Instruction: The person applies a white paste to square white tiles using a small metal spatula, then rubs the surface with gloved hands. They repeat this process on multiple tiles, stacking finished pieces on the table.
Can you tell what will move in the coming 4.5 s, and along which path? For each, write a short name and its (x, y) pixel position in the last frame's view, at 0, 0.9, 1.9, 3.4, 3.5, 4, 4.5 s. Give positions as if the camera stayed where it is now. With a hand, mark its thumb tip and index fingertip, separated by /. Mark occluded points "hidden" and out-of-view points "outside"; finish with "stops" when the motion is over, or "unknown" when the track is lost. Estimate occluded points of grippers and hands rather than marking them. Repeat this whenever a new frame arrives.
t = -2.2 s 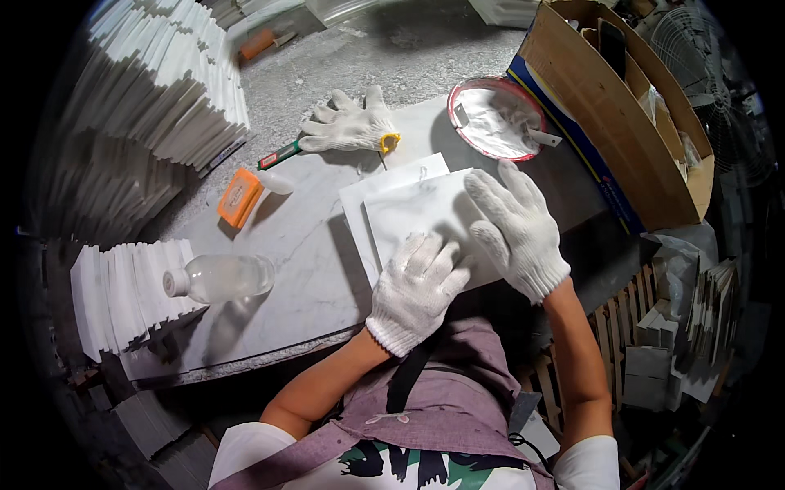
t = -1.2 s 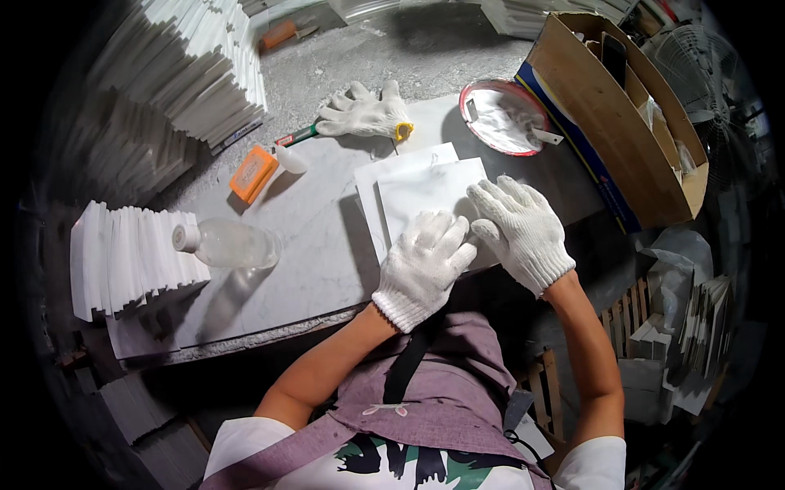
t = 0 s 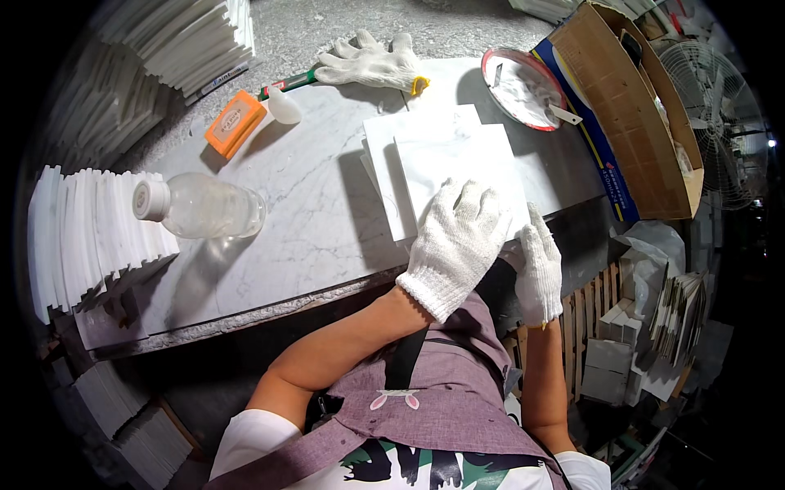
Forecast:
square white marble tile: (461, 186) (462, 206) (457, 202) (462, 207) (462, 206) (452, 222) (455, 196)
left hand: (490, 235)/(503, 210) (444, 229)/(446, 191) (437, 246)/(436, 221) (442, 225)/(446, 199) (441, 225)/(447, 199) (405, 214)/(411, 183) (410, 237)/(415, 222)
right hand: (527, 227)/(525, 208) (529, 191)/(536, 162) (459, 227)/(464, 189) (524, 215)/(528, 195) (527, 208)/(525, 194) (521, 243)/(516, 227) (516, 255)/(519, 237)

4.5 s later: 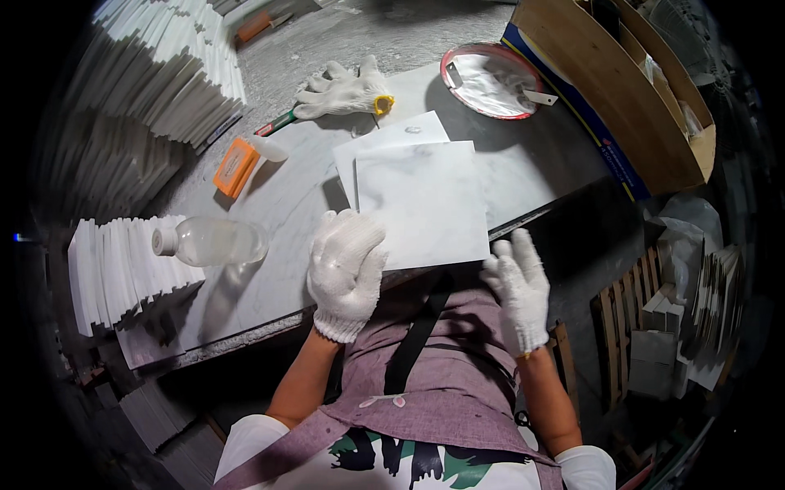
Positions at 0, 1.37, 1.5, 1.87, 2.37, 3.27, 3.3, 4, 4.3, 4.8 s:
small metal spatula blade: (538, 97) (538, 97) (534, 95) (539, 104) (544, 86) (505, 110) (505, 110) (513, 177) (506, 183) (501, 183)
left hand: (383, 249)/(384, 235) (450, 251)/(456, 218) stops
right hand: (507, 254)/(514, 235) (559, 112)/(577, 88) (544, 98)/(553, 84) (565, 95)/(573, 80) (562, 98)/(565, 87) (531, 119)/(529, 111) (531, 120)/(529, 112) (543, 197)/(543, 189) (531, 209)/(533, 198) (520, 218)/(529, 201)

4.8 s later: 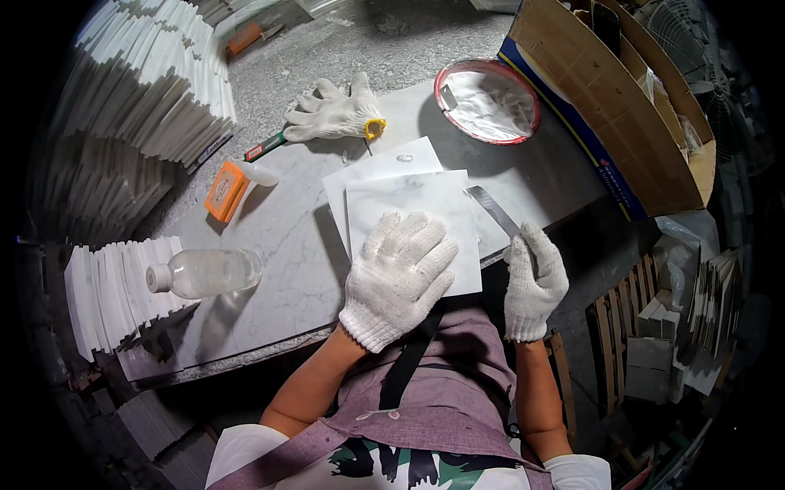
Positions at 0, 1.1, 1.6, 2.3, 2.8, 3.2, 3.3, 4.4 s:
small metal spatula blade: (494, 211) (529, 262) (548, 211) (498, 204) (476, 199) stops
small translucent glue bottle: (259, 173) (259, 173) (259, 173) (259, 173) (257, 169) (254, 171) (252, 172) (357, 197)
left hand: (445, 278)/(448, 247) (366, 263)/(350, 244) (222, 314)/(187, 316) (292, 210)/(247, 206) (274, 161)/(232, 171) (272, 160)/(238, 170) (272, 161)/(239, 170) (376, 210)/(361, 166)
right hand: (513, 245)/(523, 228) (515, 285)/(496, 269) (544, 241)/(538, 212) (509, 232)/(509, 202) (498, 226)/(490, 200) (492, 219)/(484, 191) (490, 219)/(482, 191) (490, 226)/(481, 199)

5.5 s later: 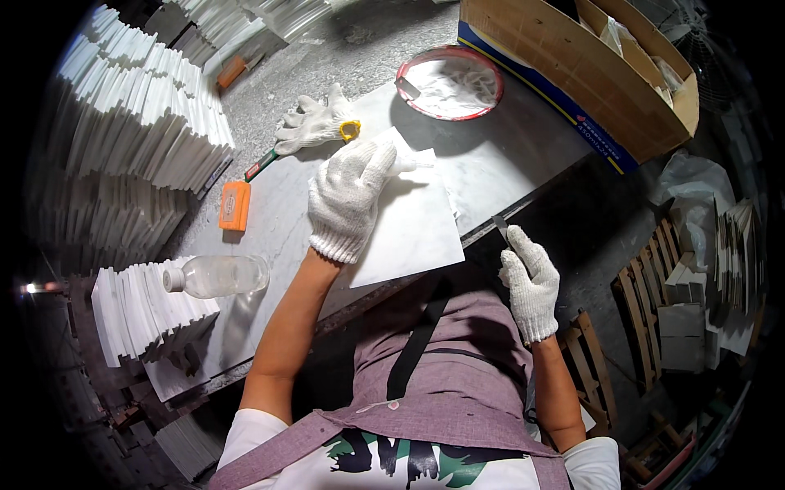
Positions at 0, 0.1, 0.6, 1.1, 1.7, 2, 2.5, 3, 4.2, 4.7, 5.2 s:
small metal spatula blade: (502, 227) (503, 227) (502, 228) (501, 228) (501, 227) (502, 227) (502, 227) (521, 226) (519, 232) (529, 218) (478, 111)
small translucent glue bottle: (408, 160) (409, 161) (411, 162) (412, 161) (412, 161) (413, 161) (412, 162) (380, 150) (272, 191) stops
left hand: (384, 177)/(389, 149) (385, 177)/(390, 148) (393, 176)/(395, 147) (390, 176)/(395, 147) (392, 175)/(396, 148) (396, 177)/(397, 146) (392, 174)/(396, 146) (370, 169)/(357, 140) (290, 196)/(258, 187) (367, 219)/(333, 184) (454, 281)/(442, 228)
right hand: (505, 255)/(510, 229) (506, 255)/(512, 230) (504, 257)/(511, 230) (505, 257)/(509, 232) (506, 256)/(510, 231) (506, 256)/(511, 231) (505, 256)/(511, 231) (520, 252)/(525, 225) (519, 251)/(514, 238) (533, 235)/(528, 224) (502, 128)/(502, 114)

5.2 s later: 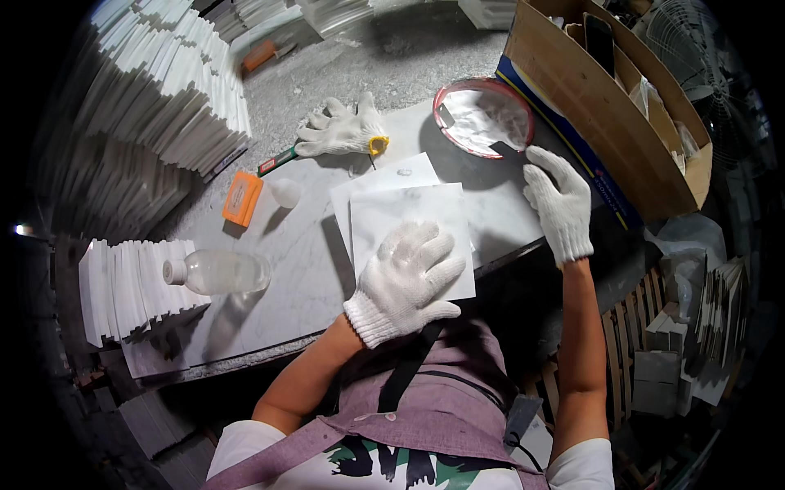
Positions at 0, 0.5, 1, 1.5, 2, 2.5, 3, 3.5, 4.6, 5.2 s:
small metal spatula blade: (507, 151) (481, 145) (493, 179) (491, 204) (519, 147) (545, 218) (567, 240) (586, 226) (439, 188) (438, 184)
left hand: (459, 312)/(456, 261) (460, 313)/(457, 264) (460, 311)/(458, 262) (457, 309)/(457, 260) (457, 308)/(459, 260) (468, 236)/(460, 183) (512, 290)/(513, 236) (521, 344)/(535, 296) (458, 313)/(465, 270) (458, 314)/(465, 271)
right hand: (527, 172)/(528, 157) (495, 147)/(494, 140) (514, 187)/(511, 178) (508, 216)/(506, 206) (532, 173)/(535, 157) (552, 245)/(539, 231) (566, 270)/(559, 249) (588, 254)/(582, 234) (474, 197)/(464, 180) (471, 196)/(463, 178)

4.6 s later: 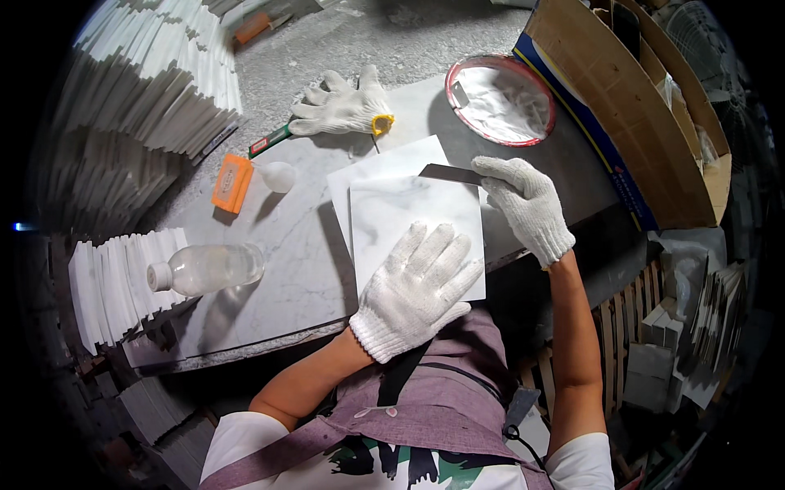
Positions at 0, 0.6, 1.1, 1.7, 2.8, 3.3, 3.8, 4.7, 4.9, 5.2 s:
square white marble tile: (417, 238) (417, 238) (416, 238) (416, 238) (416, 237) (417, 234) (416, 237) (435, 220) (433, 205) (430, 205)
small metal spatula blade: (450, 174) (450, 170) (455, 184) (452, 183) (450, 164) (454, 198) (505, 238) (551, 230) (553, 241) hidden
left hand: (464, 312)/(475, 267) (464, 312)/(474, 268) (464, 311)/(475, 267) (464, 311)/(474, 266) (464, 310)/(475, 265) (467, 308)/(476, 261) (469, 289)/(463, 285) (477, 290)/(493, 238) (484, 250)/(496, 217) (488, 240)/(501, 213)
right hand: (488, 186)/(478, 167) (485, 186)/(477, 165) (488, 205)/(478, 184) (486, 198)/(479, 179) (486, 188)/(479, 171) (498, 211)/(488, 192) (522, 281)/(531, 249) (522, 254)/(517, 254) (527, 263)/(521, 252) (539, 271)/(532, 265)

